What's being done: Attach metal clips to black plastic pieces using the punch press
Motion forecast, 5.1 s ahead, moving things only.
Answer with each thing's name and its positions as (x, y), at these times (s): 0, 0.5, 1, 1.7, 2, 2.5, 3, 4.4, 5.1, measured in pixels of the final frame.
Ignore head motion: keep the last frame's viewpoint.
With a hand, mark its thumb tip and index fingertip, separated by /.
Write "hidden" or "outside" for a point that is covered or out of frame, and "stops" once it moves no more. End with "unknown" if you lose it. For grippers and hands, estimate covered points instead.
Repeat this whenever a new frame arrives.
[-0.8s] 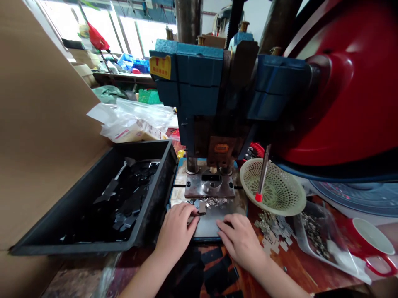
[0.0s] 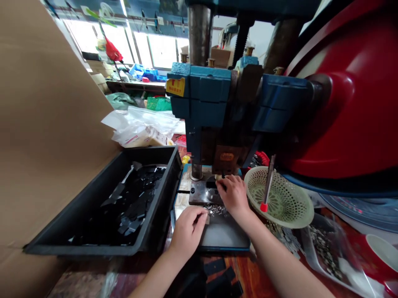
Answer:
black plastic piece: (211, 185) (215, 185) (215, 185) (215, 185) (215, 185) (224, 182) hidden hidden hidden
small metal clip: (206, 213) (207, 184) hidden hidden hidden hidden hidden hidden hidden
left hand: (204, 216)/(207, 215) (206, 187)/(208, 186) (209, 180)/(211, 181) (199, 192)/(200, 188) (196, 208)/(198, 202) (191, 228)/(195, 224) (207, 221)/(208, 215) outside/(212, 287) (207, 277)/(215, 267)
right hand: (219, 182)/(218, 184) (223, 189)/(220, 182) (220, 192)/(217, 185) (272, 211)/(257, 207) (267, 206)/(252, 209) (226, 183)/(228, 185) (225, 213)/(222, 214) (230, 279)/(221, 267) (231, 269)/(235, 280)

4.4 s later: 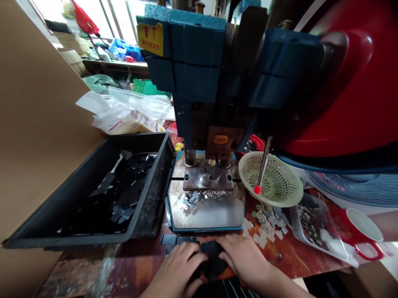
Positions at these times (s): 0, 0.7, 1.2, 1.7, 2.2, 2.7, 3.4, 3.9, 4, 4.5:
black plastic piece: (210, 249) (214, 253) (214, 242) (215, 228) (212, 223) (206, 170) stops
small metal clip: hidden hidden hidden hidden hidden hidden hidden (204, 209) (203, 212) (208, 225)
left hand: (195, 279)/(207, 264) (202, 256)/(209, 247) (205, 229)/(206, 223) (203, 232)/(205, 223) (203, 226)/(204, 216) (205, 168)/(206, 168) (196, 195)/(198, 196) (198, 220)/(203, 210) (200, 229)/(203, 214) (205, 233)/(211, 230)
right hand: (223, 255)/(215, 246) (224, 247)/(228, 256) (223, 227)/(214, 233) (223, 227)/(218, 222) (223, 228)/(216, 220) (214, 169)/(212, 168) (224, 206)/(221, 199) (226, 223)/(220, 208) (226, 227)/(220, 215) (226, 231)/(220, 229)

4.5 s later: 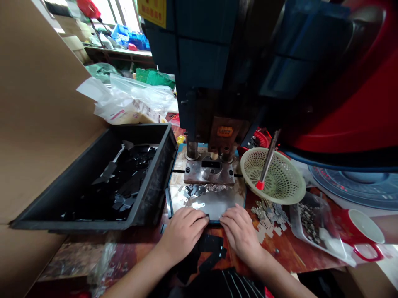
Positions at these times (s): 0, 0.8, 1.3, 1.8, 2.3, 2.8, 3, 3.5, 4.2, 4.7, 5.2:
black plastic piece: (211, 164) (211, 164) (211, 164) (211, 163) (209, 163) (209, 163) (209, 164) (210, 163) (210, 163) (250, 169) hidden
small metal clip: (208, 217) (197, 173) (202, 163) hidden hidden hidden hidden hidden hidden hidden hidden
left hand: (204, 224)/(210, 221) (196, 176)/(196, 173) (200, 164)/(200, 162) (207, 161)/(208, 160) (205, 161)/(206, 161) (205, 161)/(206, 161) (205, 161)/(206, 161) (199, 159)/(199, 154) (188, 225)/(193, 221) (200, 266)/(210, 243) (204, 252)/(210, 243)
right hand: (225, 223)/(219, 221) (211, 167)/(209, 165) (211, 170)/(209, 162) (217, 175)/(216, 163) (214, 173)/(212, 164) (215, 172)/(212, 164) (215, 172)/(212, 164) (245, 174)/(235, 171) (229, 168)/(228, 166) (253, 175)/(256, 176) (212, 189)/(209, 192)

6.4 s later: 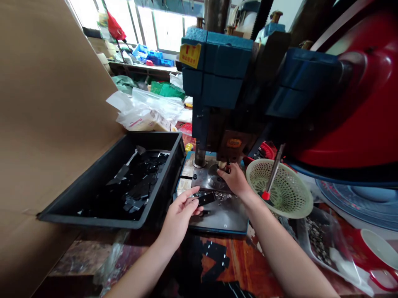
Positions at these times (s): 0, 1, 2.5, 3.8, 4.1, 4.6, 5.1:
black plastic piece: (206, 199) (216, 187) (219, 172) stops
left hand: (199, 199)/(198, 189) (212, 188)/(213, 185) (206, 231)/(212, 226) (208, 167)/(210, 165) (212, 169)/(214, 168) stops
right hand: (220, 170)/(219, 170) (223, 187)/(220, 186) (232, 205)/(228, 206) (219, 179)/(216, 174) (226, 175)/(223, 169) (223, 180)/(220, 173) (222, 181)/(219, 174)

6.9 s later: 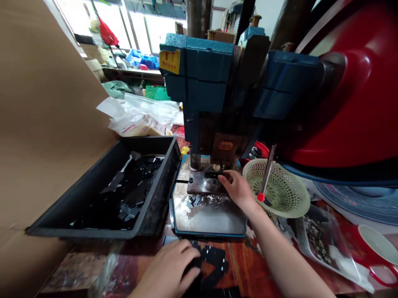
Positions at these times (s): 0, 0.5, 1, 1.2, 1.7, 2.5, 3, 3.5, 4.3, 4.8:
black plastic piece: hidden (196, 263) (197, 261) (197, 261) (200, 243) (206, 214) (211, 210) (215, 174) stops
left hand: (194, 269)/(200, 260) (194, 273)/(200, 255) (194, 275)/(200, 255) (193, 275)/(198, 258) (198, 242)/(203, 236) (208, 217)/(210, 221) (205, 206)/(207, 209) (210, 175)/(213, 173) (200, 184)/(203, 182) (207, 204)/(206, 198)
right hand: (222, 175)/(223, 174) (254, 192)/(256, 193) (220, 195)/(217, 199) (219, 175)/(217, 177) (221, 171)/(219, 173) (209, 215)/(208, 217) (218, 204)/(217, 211) (221, 176)/(218, 174) (227, 195)/(224, 193) (229, 232)/(225, 213)

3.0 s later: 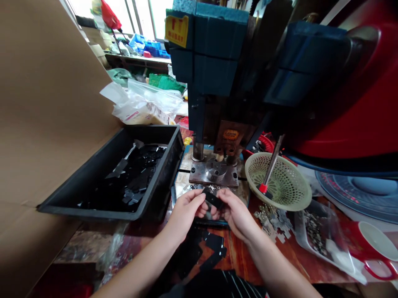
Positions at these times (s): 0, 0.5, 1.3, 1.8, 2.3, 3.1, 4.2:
black plastic piece: (212, 199) (217, 164) stops
small metal clip: hidden hidden hidden hidden (207, 191) (225, 219) (202, 191)
left hand: (206, 194)/(207, 197) (212, 165)/(215, 164) (201, 173)/(205, 172) (207, 193)/(207, 188) (205, 192)/(209, 190) (220, 238)/(223, 239) (197, 196)/(200, 192)
right hand: (219, 193)/(218, 200) (222, 167)/(220, 165) (228, 185)/(225, 183) (228, 220)/(225, 203) (230, 223)/(227, 208) (234, 224)/(227, 216) (227, 167)/(224, 168)

